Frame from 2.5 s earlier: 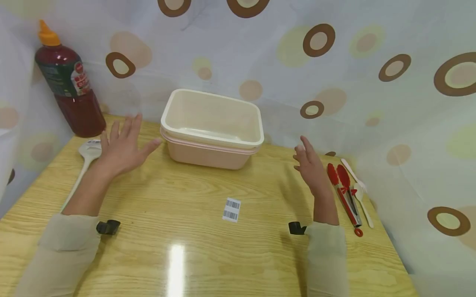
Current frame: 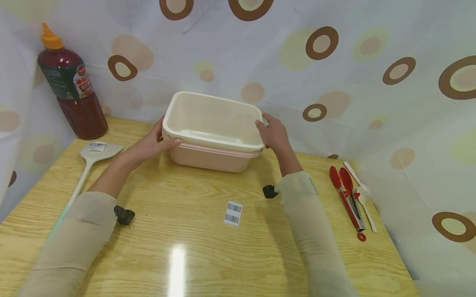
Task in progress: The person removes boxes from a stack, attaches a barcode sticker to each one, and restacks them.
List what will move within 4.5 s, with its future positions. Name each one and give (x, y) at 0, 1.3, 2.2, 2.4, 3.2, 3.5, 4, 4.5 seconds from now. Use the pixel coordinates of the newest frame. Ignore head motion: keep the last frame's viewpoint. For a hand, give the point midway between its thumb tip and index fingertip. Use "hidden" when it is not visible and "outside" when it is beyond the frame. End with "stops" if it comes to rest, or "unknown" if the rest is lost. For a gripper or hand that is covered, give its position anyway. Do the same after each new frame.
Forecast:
cream plastic box: (214, 123) (215, 121) (223, 108) (225, 99) (266, 86) (283, 96) (319, 118) (325, 139)
right hand: (264, 118) (267, 115) (280, 98) (285, 91) (325, 78) (340, 87) (372, 110) (373, 129)

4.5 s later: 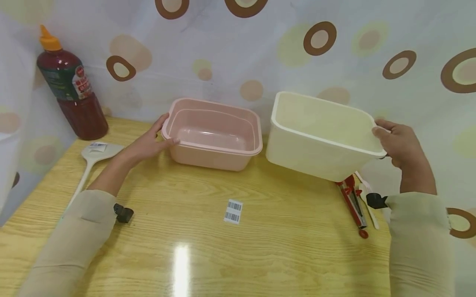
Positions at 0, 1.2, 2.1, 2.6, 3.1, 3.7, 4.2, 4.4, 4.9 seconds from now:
cream plastic box: (324, 136) (303, 147) stops
left hand: (181, 126) (180, 126) (181, 126) (175, 121) (180, 129) (225, 176) (227, 183) stops
right hand: (373, 125) (347, 140) (348, 142) (356, 142) (349, 158) (245, 201) (238, 206) (237, 207) (233, 206)

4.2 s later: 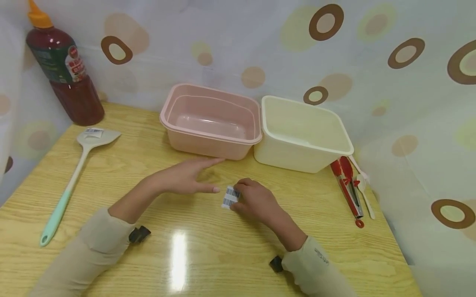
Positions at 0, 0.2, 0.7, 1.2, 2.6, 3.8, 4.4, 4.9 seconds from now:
barcode sticker: (232, 192) (231, 193) (231, 193) (234, 192) (230, 181) (221, 168) stops
white sticker backing paper: (230, 198) (228, 199) (227, 198) (231, 197) (230, 182) (220, 171) stops
right hand: (238, 196) (237, 197) (234, 195) (234, 195) (231, 188) (230, 165) stops

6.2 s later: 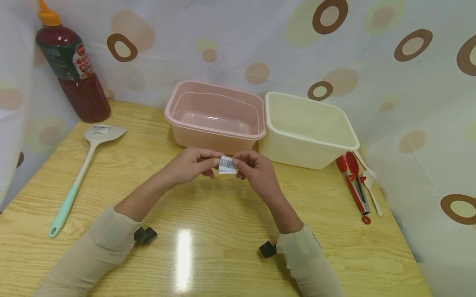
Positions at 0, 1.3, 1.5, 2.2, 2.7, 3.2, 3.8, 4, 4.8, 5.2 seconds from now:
barcode sticker: (228, 163) (224, 166) (225, 165) (230, 155) (224, 153) (218, 150) (215, 147) (215, 147) (211, 145) (211, 144)
white sticker backing paper: (228, 168) (224, 171) (223, 174) (220, 191) (216, 199) stops
left hand: (229, 160) (225, 166) (225, 169) (224, 182) (221, 179) (216, 160) (218, 150) (217, 149) (215, 146) (214, 145)
right hand: (239, 160) (237, 162) (238, 161) (242, 155) (236, 152) (230, 151) (226, 147) (226, 147) (223, 144) (222, 143)

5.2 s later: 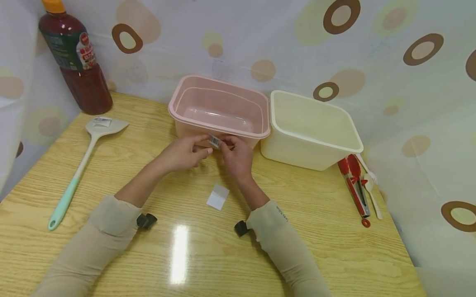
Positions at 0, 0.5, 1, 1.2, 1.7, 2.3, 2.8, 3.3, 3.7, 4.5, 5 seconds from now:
white sticker backing paper: (218, 197) (218, 197) (218, 197) (218, 197) (218, 197) (218, 197) (218, 197) (218, 197) (218, 197) (218, 197) (226, 180)
left hand: (218, 143) (219, 142) (219, 142) (218, 142) (219, 143) (218, 143) (218, 142) (217, 143) (217, 143) (222, 158) (228, 163)
right hand: (226, 141) (226, 141) (226, 140) (226, 140) (220, 144) (226, 142) (227, 141) (225, 143) (222, 142) (226, 183) (239, 173)

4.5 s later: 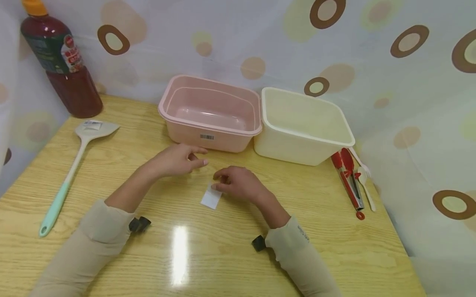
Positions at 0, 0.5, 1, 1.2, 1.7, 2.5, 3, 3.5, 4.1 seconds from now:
white sticker backing paper: (211, 196) (219, 179) (247, 151) (249, 144) (242, 143) (240, 144) (241, 146) (242, 149) (240, 153)
left hand: (214, 157) (221, 162) (247, 154) (247, 144) (244, 143) (241, 145) (244, 146) (246, 149) (246, 154)
right hand: (220, 181) (232, 171) (257, 147) (259, 145) (252, 149) (254, 139) (252, 141) (249, 144) (247, 146)

